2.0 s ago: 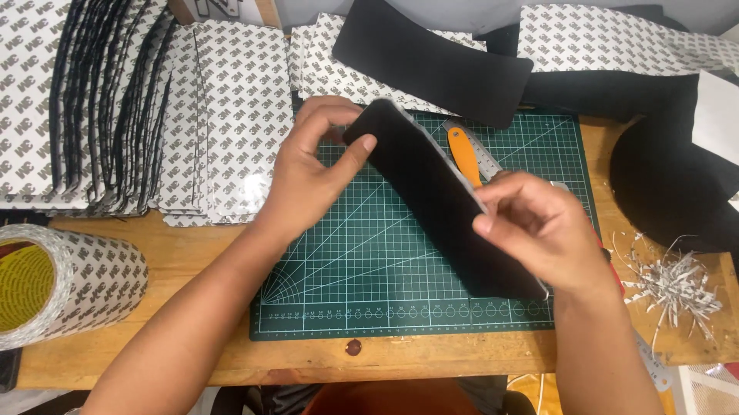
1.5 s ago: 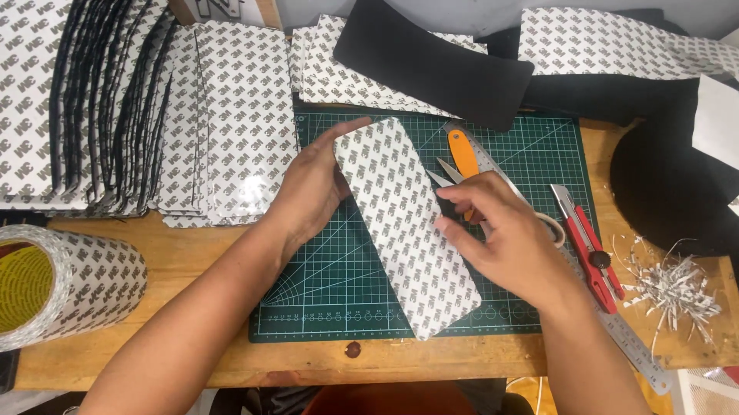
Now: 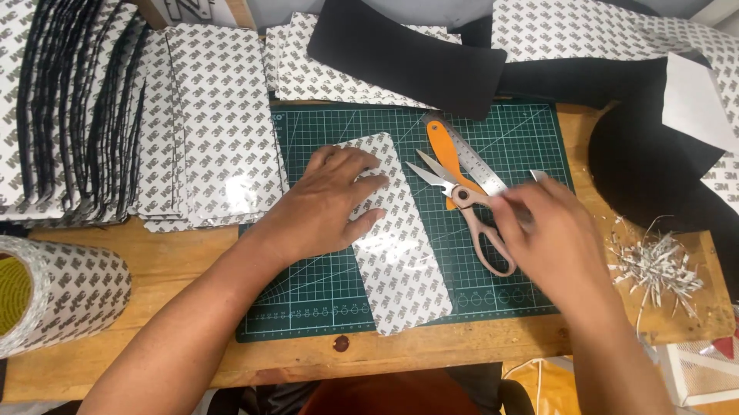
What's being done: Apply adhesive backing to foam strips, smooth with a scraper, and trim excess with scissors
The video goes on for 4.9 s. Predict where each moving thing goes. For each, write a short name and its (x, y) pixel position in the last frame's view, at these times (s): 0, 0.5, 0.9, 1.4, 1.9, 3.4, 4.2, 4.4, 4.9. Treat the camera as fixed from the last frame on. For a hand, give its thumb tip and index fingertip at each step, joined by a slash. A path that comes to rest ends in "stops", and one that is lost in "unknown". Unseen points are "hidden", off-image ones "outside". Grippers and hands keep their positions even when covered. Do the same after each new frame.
orange plastic scraper: (448, 161) (446, 154) (455, 154) (458, 147) (390, 215) (360, 268) (382, 267) (385, 264) (357, 204)
left hand: (380, 214)/(386, 182) (351, 188)/(377, 178) (344, 188)/(366, 182) (356, 193)/(364, 189) (321, 187)/(372, 157) (325, 193)/(371, 176) (395, 361)/(394, 304) (413, 376)/(391, 311) (416, 369)/(393, 313)
right hand: (495, 201)/(501, 204) (446, 159)/(465, 152) (453, 153)/(472, 130) (453, 153)/(464, 121) (409, 227)/(421, 221) (406, 287)/(352, 272) (422, 277)/(371, 252) (420, 278)/(370, 250) (399, 219)/(347, 191)

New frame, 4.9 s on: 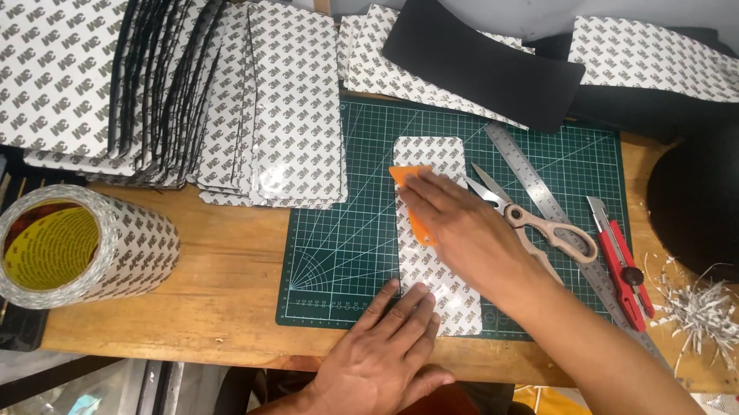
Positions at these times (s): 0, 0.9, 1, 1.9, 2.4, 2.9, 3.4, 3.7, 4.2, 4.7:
foam strip with white printed backing: (436, 235) (436, 235) (436, 235) (436, 235) (436, 235) (443, 242) (438, 256) (434, 272) (421, 266) (310, 107)
orange plastic scraper: (413, 203) (438, 259) (440, 222) (455, 255) (448, 321) (463, 368) (620, 257) (598, 238) stops
left hand: (460, 378)/(437, 318) (455, 373)/(436, 313) (455, 372)/(435, 319) (451, 366)/(436, 323) (415, 345)/(412, 286) (426, 342)/(421, 283) (443, 386)/(442, 323) (441, 392)/(438, 345) (437, 406)/(419, 356) (343, 276)/(312, 212)
right hand: (448, 224)/(402, 189) (464, 278)/(428, 243) (465, 243)/(429, 208) (500, 274)/(444, 240) (467, 338)/(431, 304) outside/(447, 347) (622, 256)/(657, 232) (565, 272)/(567, 269) (452, 269)/(448, 235) (335, 106)/(349, 91)

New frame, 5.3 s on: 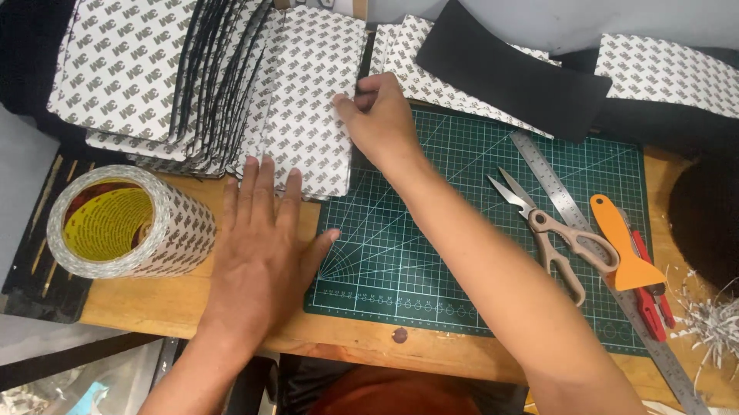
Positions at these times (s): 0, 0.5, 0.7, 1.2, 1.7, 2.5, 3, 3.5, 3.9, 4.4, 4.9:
foam strip with white printed backing: (312, 101) (288, 97) (284, 95) (280, 91) stops
orange plastic scraper: (621, 244) (621, 244) (621, 244) (621, 244) (621, 244) (621, 244) (663, 238) (679, 233) stops
plain black foam strip: (512, 77) (512, 77) (512, 77) (512, 77) (512, 77) (512, 77) (512, 77) (512, 77) (504, 70) (506, 64) (496, 63)
flat stack of backed foam strips: (294, 113) (292, 111) (287, 110) (283, 107) stops
beige-handled scissors: (546, 227) (546, 227) (546, 227) (546, 227) (546, 227) (536, 213) (578, 214) (608, 217) stops
steel ruler: (598, 263) (598, 263) (598, 263) (598, 263) (598, 263) (605, 262) (636, 274) hidden hidden hidden hidden
red utility knife: (648, 290) (648, 290) (648, 290) (648, 290) (648, 290) (648, 290) (680, 286) (688, 282) stops
small pile of printed adhesive sheets: (450, 83) (450, 83) (450, 83) (450, 83) (450, 83) (450, 83) (450, 83) (450, 83) (449, 81) (452, 74) (458, 67)
left hand: (340, 233)/(296, 171) (331, 198)/(294, 138) (327, 189)/(296, 136) (328, 183)/(288, 131) (320, 179)/(294, 128) (357, 192)/(332, 149) (400, 244)/(391, 210) (442, 198)/(429, 179) (471, 168)/(463, 144) (480, 148)/(475, 106) (477, 141)/(466, 128)
right hand: (338, 95)/(356, 88) (333, 98)/(361, 76) (312, 96)/(344, 69) (288, 99)/(326, 71) (314, 87)/(340, 76) (516, 241)/(519, 205) (579, 243)/(576, 211) (562, 172)/(592, 128) (506, 125)/(527, 73) (514, 111)/(500, 78) (497, 115)/(477, 91)

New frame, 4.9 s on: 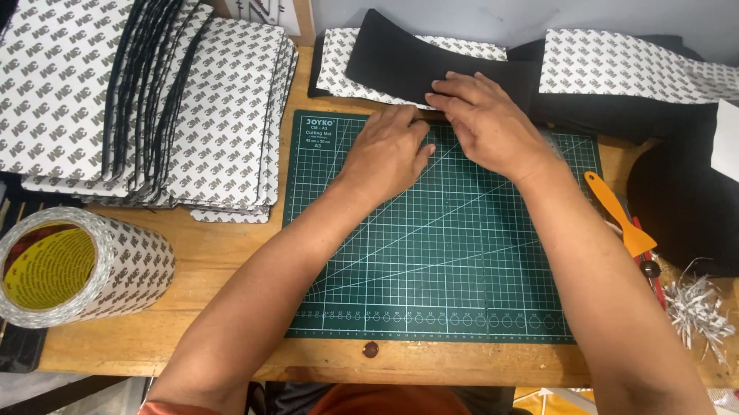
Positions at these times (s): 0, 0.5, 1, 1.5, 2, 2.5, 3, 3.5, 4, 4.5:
orange plastic scraper: (620, 217) (620, 217) (620, 217) (620, 217) (620, 217) (620, 217) (620, 217) (620, 217) (620, 217) (609, 197)
plain black foam strip: (441, 69) (433, 65) (437, 53) (492, 96) (450, 179) (363, 227) (369, 238) (380, 245) stops
left hand: (433, 147)/(422, 135) (426, 138)/(420, 118) (425, 137)/(416, 105) (425, 126)/(419, 102) (438, 164)/(437, 156) (354, 177)/(336, 133) (353, 183)/(339, 138) (359, 185)/(349, 145) (357, 182)/(348, 149) (419, 251)/(427, 224)
right hand: (450, 120)/(427, 97) (448, 111)/(431, 83) (466, 77)/(459, 70) (541, 105)/(544, 94) (419, 284)/(407, 242) (446, 219)/(469, 192) (459, 192)/(471, 188) (448, 198)/(471, 184) (601, 196)/(600, 183) (608, 213)/(626, 179)

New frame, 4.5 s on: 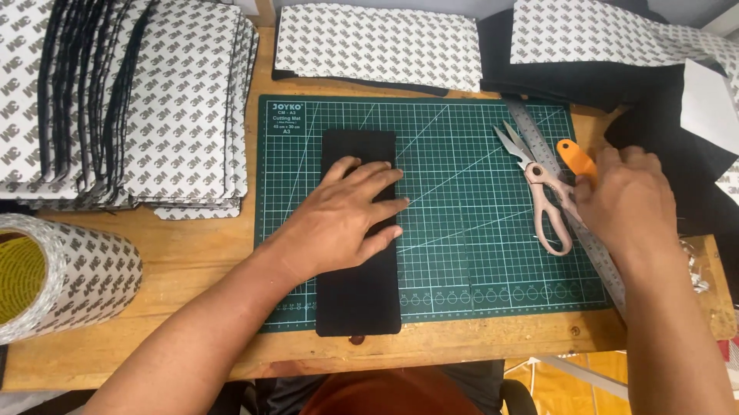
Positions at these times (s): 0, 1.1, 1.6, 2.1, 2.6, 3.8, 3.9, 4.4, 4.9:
orange plastic scraper: (583, 164) (436, 231) (437, 206) (441, 192) (472, 146) (441, 169) (450, 165) (472, 165) (469, 160)
left hand: (398, 232)/(406, 204) (399, 231)/(399, 199) (400, 232)/(396, 188) stops
right hand: (583, 181)/(599, 146) (486, 253)/(443, 242) (479, 232)/(440, 214) (454, 202)/(437, 176) (457, 162)/(456, 155) (427, 192)/(429, 185) (429, 178)/(429, 171) (449, 174)/(451, 171) (461, 184)/(455, 180)

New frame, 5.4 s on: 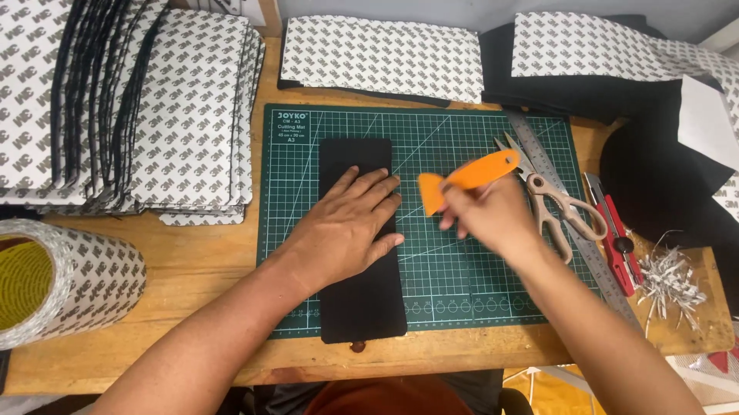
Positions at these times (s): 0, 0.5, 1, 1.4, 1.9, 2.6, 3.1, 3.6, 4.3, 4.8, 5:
orange plastic scraper: (464, 179) (450, 151) (449, 138) (463, 168) (465, 173) (458, 188) (475, 248) (540, 231) (563, 196) (583, 211) (583, 211)
left hand: (397, 241)/(397, 202) (399, 239)/(397, 203) (398, 240)/(396, 204) (398, 240)/(396, 202) (398, 241)/(397, 203) (392, 221)/(397, 201) (397, 226)/(399, 204) (424, 277)/(426, 232) (434, 340)/(441, 298) (412, 253)/(402, 218) (411, 257)/(402, 217)
right hand: (449, 193)/(447, 191) (434, 164)/(432, 161) (437, 149)/(434, 147) (454, 186)/(448, 183) (457, 192)/(449, 186) (447, 205)/(438, 199) (465, 274)/(454, 276) (515, 253)/(496, 236) (521, 233)/(563, 207) (424, 258)/(425, 214) (420, 235)/(422, 194)

